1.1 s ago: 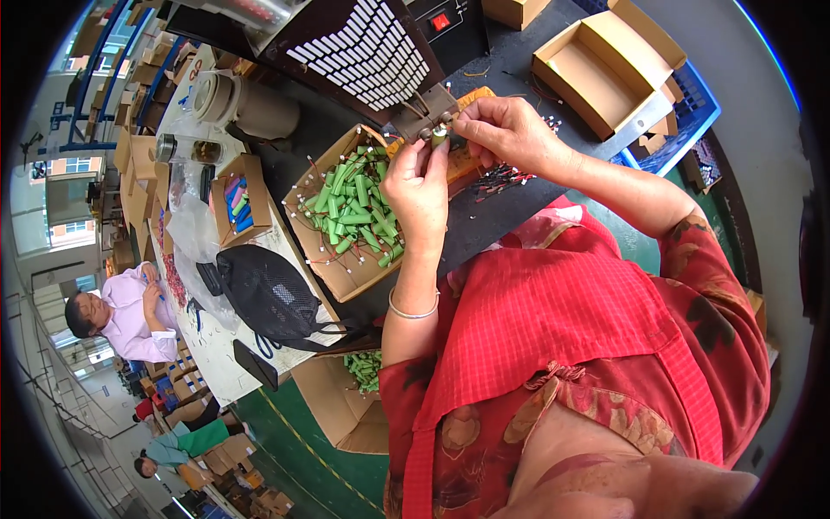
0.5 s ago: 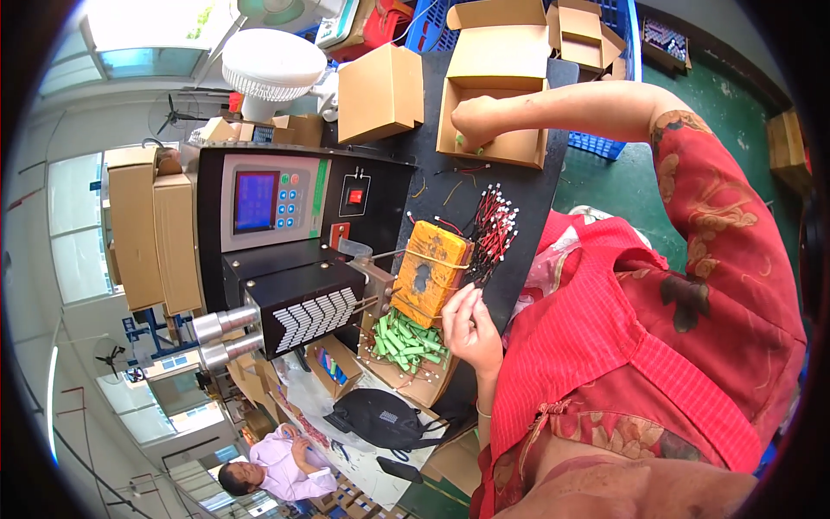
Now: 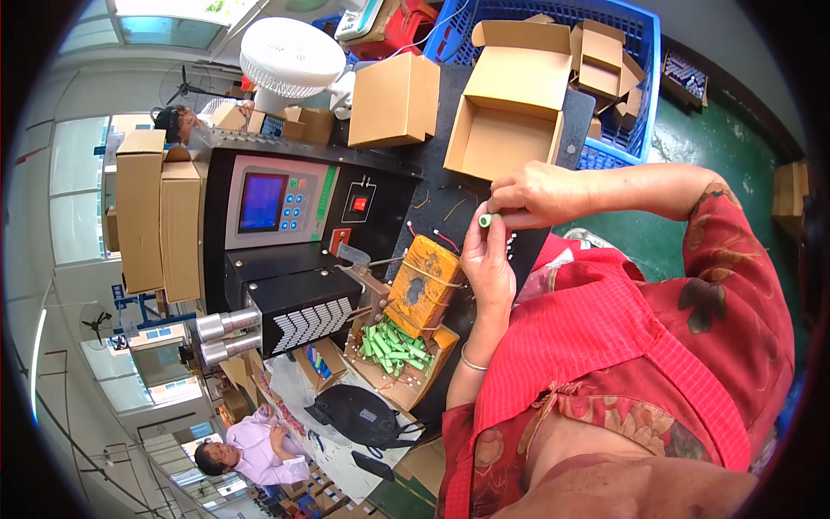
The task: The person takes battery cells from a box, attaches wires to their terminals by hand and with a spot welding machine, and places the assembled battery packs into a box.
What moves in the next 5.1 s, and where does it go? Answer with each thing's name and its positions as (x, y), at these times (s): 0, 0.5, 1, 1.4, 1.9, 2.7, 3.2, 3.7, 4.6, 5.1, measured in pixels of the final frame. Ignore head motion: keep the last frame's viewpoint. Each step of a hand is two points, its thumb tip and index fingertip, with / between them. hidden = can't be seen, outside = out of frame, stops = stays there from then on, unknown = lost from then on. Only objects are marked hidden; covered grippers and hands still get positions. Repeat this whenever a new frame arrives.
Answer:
green battery cell: (485, 222) (553, 248) (546, 270) (472, 282) (461, 297) (411, 282) (410, 284) (403, 297) hidden hidden
empty open cardboard box: (508, 119) (527, 55) (583, 44) stops
red and black wire with connector: (468, 188) (468, 188) (471, 185) (498, 256) (479, 300) (413, 278) (413, 280) (412, 292) hidden hidden
left hand: (489, 223)/(478, 203) (554, 250)/(562, 243) (549, 272)/(551, 260) (482, 283)/(469, 265) (471, 296)/(456, 284) (419, 286)/(406, 282) (416, 285)/(401, 282) (412, 300)/(404, 293) (382, 333)/(360, 334) (487, 230)/(481, 211)
right hand: (504, 227)/(497, 211) (558, 106)/(551, 92) (496, 183)/(500, 173) (517, 249)/(524, 241) (491, 298)/(490, 292) (422, 272)/(435, 274) (422, 278)/(433, 275) (427, 289)/(432, 287) (423, 129)/(432, 108) (421, 88)/(439, 98)

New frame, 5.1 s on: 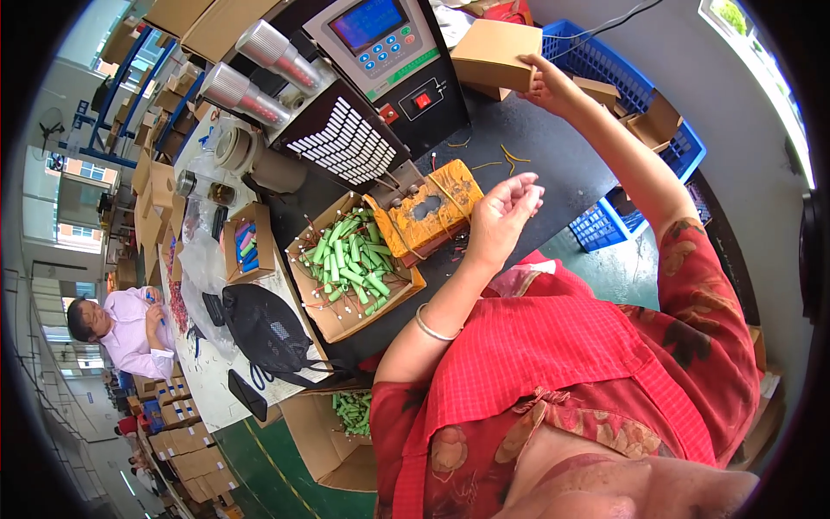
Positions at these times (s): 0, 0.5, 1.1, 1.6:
cardboard box full of battery cells: (497, 54) (594, 166) (585, 144) (578, 122)
left hand: (530, 192)/(529, 175) (566, 176)/(571, 168) (535, 123)/(532, 131) (566, 98)/(563, 91)
right hand: (521, 60)/(521, 79) (631, 182)/(616, 192) (601, 134)/(600, 108) (586, 130)/(591, 109)

